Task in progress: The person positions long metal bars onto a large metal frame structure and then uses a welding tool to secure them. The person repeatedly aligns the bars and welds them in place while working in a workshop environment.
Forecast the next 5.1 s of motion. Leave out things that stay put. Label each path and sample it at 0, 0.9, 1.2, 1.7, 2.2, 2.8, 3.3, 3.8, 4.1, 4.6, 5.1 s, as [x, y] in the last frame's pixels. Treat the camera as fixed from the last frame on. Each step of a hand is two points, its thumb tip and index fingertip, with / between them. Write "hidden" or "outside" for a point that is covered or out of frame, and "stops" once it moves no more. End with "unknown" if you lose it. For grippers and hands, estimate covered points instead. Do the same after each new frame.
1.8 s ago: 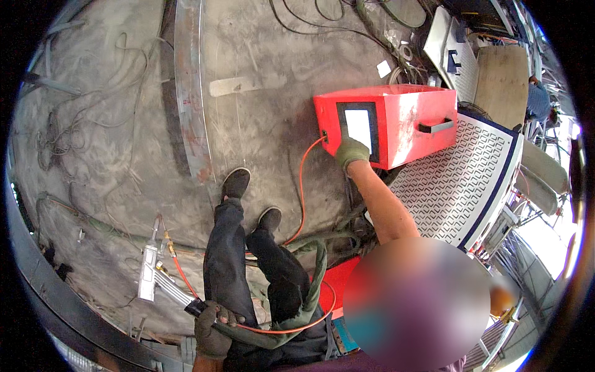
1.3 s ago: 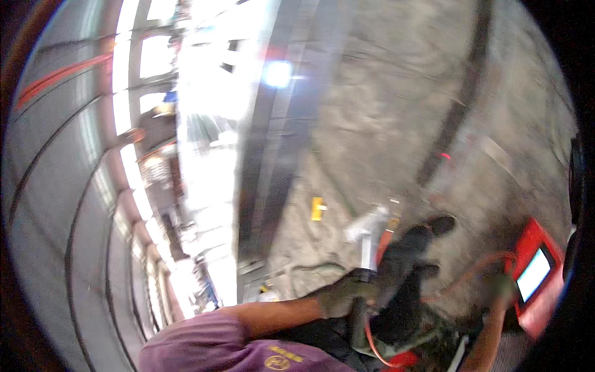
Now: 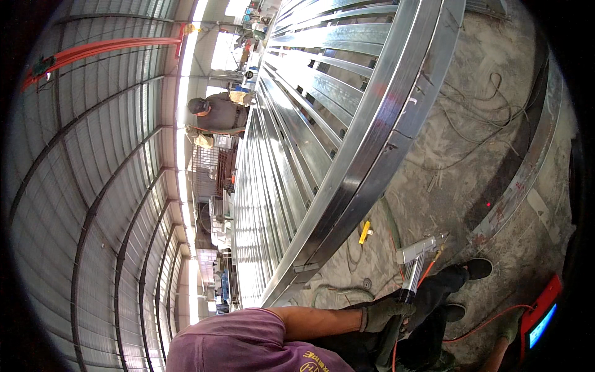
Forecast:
silver handheld laser welding gun with hose: [414, 265] [412, 266] [411, 264] [416, 264] [441, 296] [457, 317] [460, 315] [385, 324] [364, 329] [356, 329] [360, 325]
left hand: [413, 309]/[407, 316] [412, 308]/[408, 315] [411, 308]/[408, 309] [414, 308]/[411, 310] [424, 342]/[419, 345] outside/[418, 370] outside outside outside outside outside
right hand: [508, 318]/[514, 306] [521, 307]/[516, 310] [521, 310]/[514, 313] [500, 323]/[505, 318] [476, 349]/[484, 345] [467, 339]/[474, 335] [466, 335]/[478, 328] [435, 369]/[453, 364] outside outside outside

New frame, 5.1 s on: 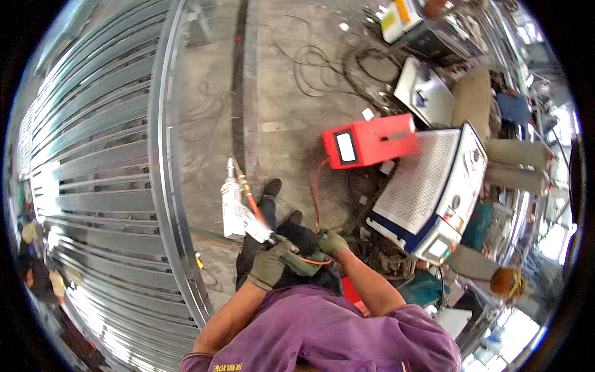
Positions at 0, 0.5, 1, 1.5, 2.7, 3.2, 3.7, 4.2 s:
silver handheld laser welding gun with hose: [241, 216] [279, 197] [283, 194] [286, 207] [294, 88] [308, 90] [266, 114] [176, 171]
left hand: [292, 247]/[292, 248] [309, 232]/[310, 228] [313, 233]/[315, 237] [317, 257]/[325, 253] [315, 132]/[313, 131] [308, 137]/[305, 130] [279, 153]/[273, 149] [215, 195]/[204, 194]
right hand: [321, 240]/[323, 236] [324, 222]/[333, 226] [325, 223]/[333, 224] [329, 239]/[325, 238] [291, 290]/[293, 292] [310, 301]/[304, 305] [338, 289]/[336, 299] [371, 280]/[369, 276]

